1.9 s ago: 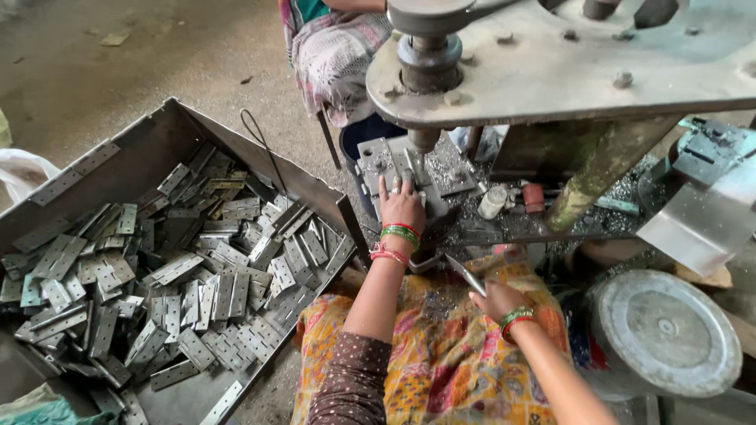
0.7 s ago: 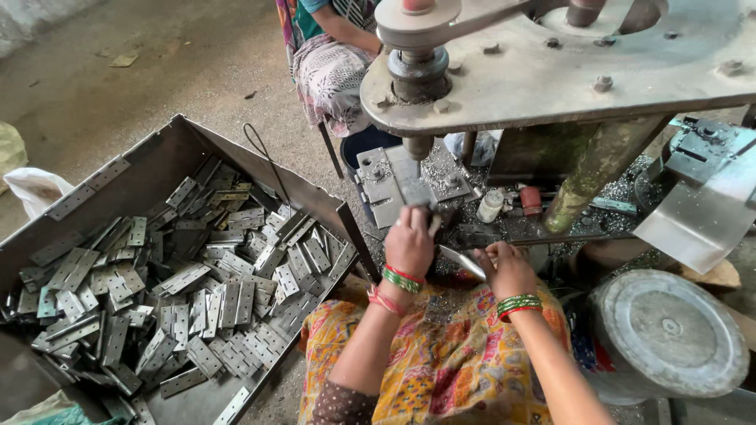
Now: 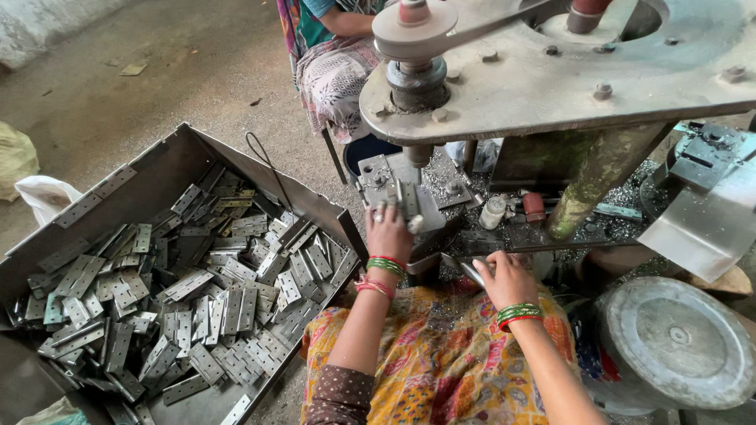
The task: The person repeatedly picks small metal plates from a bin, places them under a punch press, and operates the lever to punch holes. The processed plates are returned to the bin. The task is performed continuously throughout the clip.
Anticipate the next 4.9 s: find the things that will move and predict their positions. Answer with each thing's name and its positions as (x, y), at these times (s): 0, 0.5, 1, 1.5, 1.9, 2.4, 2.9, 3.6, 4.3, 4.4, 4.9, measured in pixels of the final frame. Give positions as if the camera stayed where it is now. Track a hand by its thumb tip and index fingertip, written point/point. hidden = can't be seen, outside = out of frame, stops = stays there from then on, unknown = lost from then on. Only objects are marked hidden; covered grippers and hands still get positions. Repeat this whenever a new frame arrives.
metal press lever handle: (470, 273) (467, 271) (466, 276) (466, 283) (465, 269) (466, 289) (467, 287) (489, 268) (482, 274) (480, 277) (472, 278)
steel hinge plate: (408, 201) (412, 202) (408, 197) (408, 192) (400, 171) (400, 181) (396, 172) (408, 169) stops
steel hinge plate: hidden hidden hidden hidden hidden hidden hidden (226, 299) (246, 294) (258, 297) (375, 204)
left hand: (412, 229)/(400, 213) (423, 222)/(419, 213) (420, 220)/(418, 216) (417, 214)/(416, 212) (411, 208)/(411, 209) (409, 210)/(412, 209) (409, 200)/(409, 200) (255, 301)/(241, 295) (262, 305)/(252, 299) (249, 295)/(258, 300) (366, 214)/(363, 200)
right hand: (478, 261)/(494, 262) (471, 271)/(489, 267) (475, 296)/(489, 295) (471, 295)/(488, 295) (468, 296)/(482, 295) (475, 303)/(489, 301) (472, 300)/(487, 301) (488, 286)/(510, 288) (483, 291)/(504, 291) (483, 294)/(503, 294) (476, 297)/(495, 294)

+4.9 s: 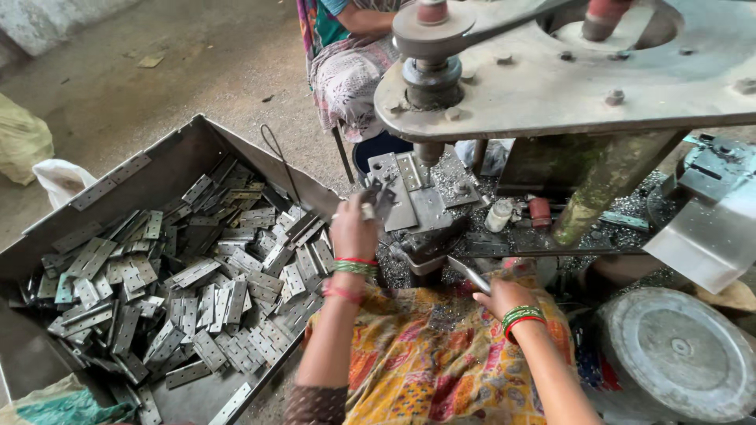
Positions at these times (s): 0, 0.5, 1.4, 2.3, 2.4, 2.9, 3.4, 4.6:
steel hinge plate: (378, 198) (411, 207) (439, 224) (418, 192) (416, 194) (413, 183) (410, 188) (402, 165)
left hand: (368, 208)/(366, 194) (423, 233)/(427, 215) (449, 237)/(452, 230) (428, 218)/(423, 211) (429, 217)/(423, 208) (425, 218)/(423, 216) (419, 211)/(418, 201) (411, 190)/(412, 188)
right hand: (475, 295)/(494, 293) (477, 295)/(494, 294) (479, 293)/(495, 290) (479, 301)/(496, 305) stops

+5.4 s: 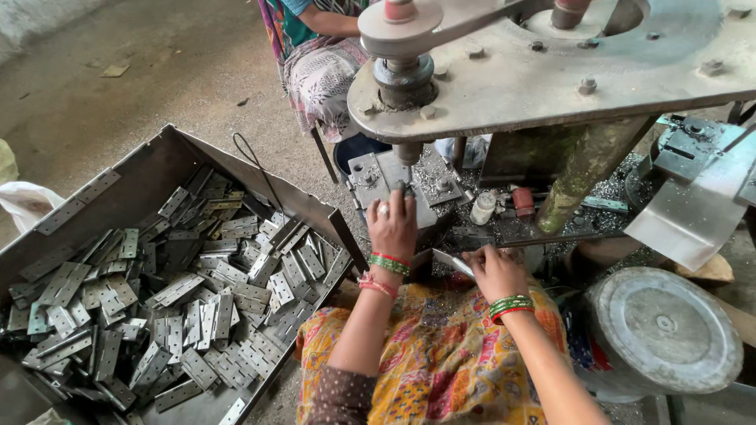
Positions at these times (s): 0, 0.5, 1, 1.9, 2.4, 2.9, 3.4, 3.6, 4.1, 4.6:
metal press lever handle: (459, 266) (460, 268) (461, 280) (456, 270) (456, 269) (457, 271) (462, 282) (474, 263) (479, 264) (465, 269)
steel hinge plate: (402, 195) (405, 205) (400, 190) (395, 186) (394, 180) (387, 174) stops
steel hinge plate: hidden hidden hidden hidden hidden hidden hidden hidden (214, 305) (317, 232)
left hand: (410, 206)/(408, 201) (423, 228)/(414, 215) (413, 222)/(408, 217) (407, 219)/(403, 211) (402, 220)/(401, 212) (399, 213)/(399, 207) (389, 232)/(388, 211) (314, 272)/(307, 259) (218, 321)/(219, 314) (313, 244)/(306, 230)
right hand: (467, 258)/(482, 261) (466, 261)/(480, 264) (465, 303)/(481, 302) (463, 292)/(480, 290) (461, 289)/(477, 287) (463, 287)/(479, 284) (468, 304)/(487, 307) (478, 284)/(500, 281) (480, 282)/(507, 284) (467, 287)/(487, 285)

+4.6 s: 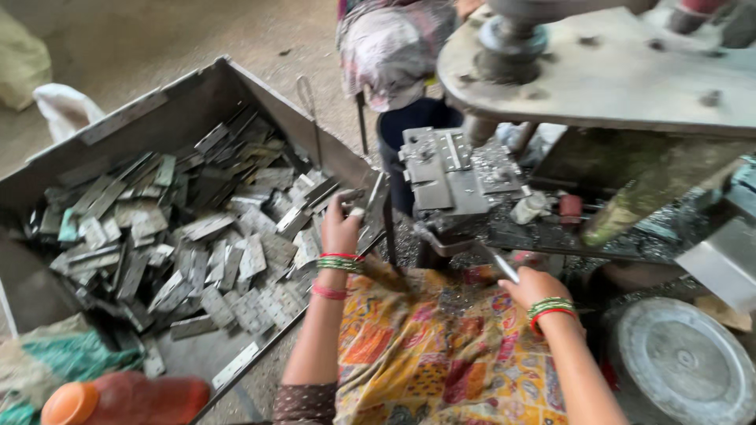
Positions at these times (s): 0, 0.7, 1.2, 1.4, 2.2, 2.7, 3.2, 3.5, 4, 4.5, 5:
metal press lever handle: (503, 266) (496, 266) (496, 276) (498, 263) (494, 284) (496, 277) (497, 287) (496, 266) (495, 280) (512, 263) (514, 265)
steel hinge plate: (364, 198) (456, 188) (458, 178) (454, 171) (450, 167) (448, 158) (446, 158) (446, 156) (447, 154) hidden hidden
steel hinge plate: hidden hidden hidden hidden hidden hidden hidden hidden hidden (501, 217) (447, 170)
left hand: (358, 211)/(353, 194) (474, 210)/(463, 202) (468, 208)/(463, 206) (466, 203)/(463, 202) (460, 194)/(454, 196) (452, 190)/(451, 191) (456, 189)/(452, 191) (463, 186)/(455, 188) (463, 184)/(457, 187) (494, 243)/(491, 236) (455, 187)/(454, 181)
right hand: (503, 283)/(523, 285) (501, 284)/(517, 284) (499, 298)/(514, 305) (501, 286)/(516, 292) (500, 303)/(514, 305) (499, 301)/(515, 307) (503, 299)/(520, 306) (501, 286)/(515, 286) (498, 295)/(514, 298) (530, 250)/(543, 253) (531, 252)/(545, 254)

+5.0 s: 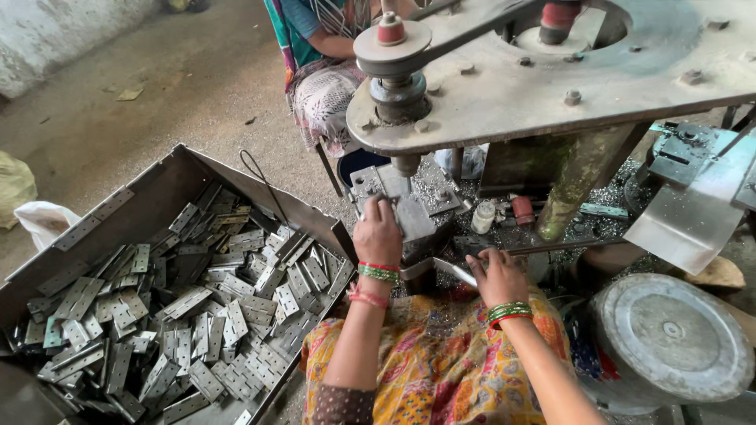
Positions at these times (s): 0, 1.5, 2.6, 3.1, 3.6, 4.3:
metal press lever handle: (458, 273) (455, 276) (455, 276) (469, 286) (480, 267) (459, 275)
steel hinge plate: (378, 198) (395, 201) (392, 186) stops
steel hinge plate: hidden hidden hidden hidden (219, 312) (334, 228)
left hand: (389, 212)/(386, 207) (406, 224)/(405, 227) (404, 219)/(405, 222) (376, 248)/(371, 231) (242, 314)/(230, 312) (325, 233)/(320, 222)
right hand: (469, 258)/(484, 257) (461, 297)/(479, 297) (460, 297)/(476, 295) (470, 302)/(492, 304) (480, 286)/(507, 283) (462, 293)/(481, 291)

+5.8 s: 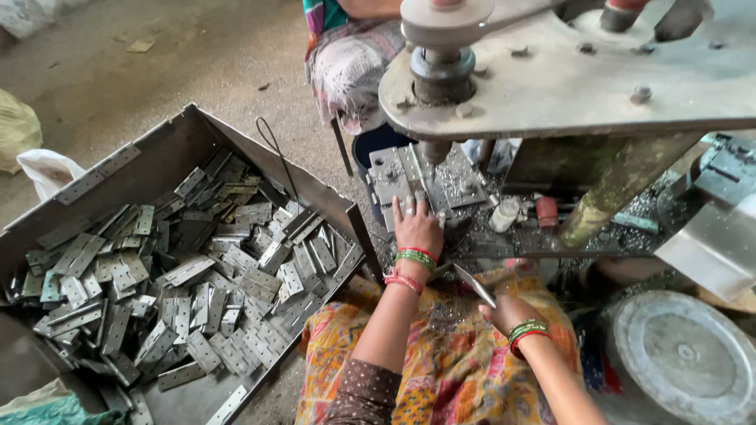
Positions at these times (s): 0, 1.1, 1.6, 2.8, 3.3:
metal press lever handle: (476, 286) (476, 283) (479, 283) (480, 270) (476, 275)
steel hinge plate: (421, 194) (416, 178) (413, 161) hidden hidden
left hand: (435, 219)/(431, 216) (423, 199)/(423, 201) (421, 187)/(422, 190) (416, 230)/(404, 210) (437, 216)/(427, 200)
right hand: (478, 301)/(491, 304) (479, 302)/(497, 305) (481, 301)/(499, 306) (489, 261)/(504, 263) (476, 294)/(497, 270)

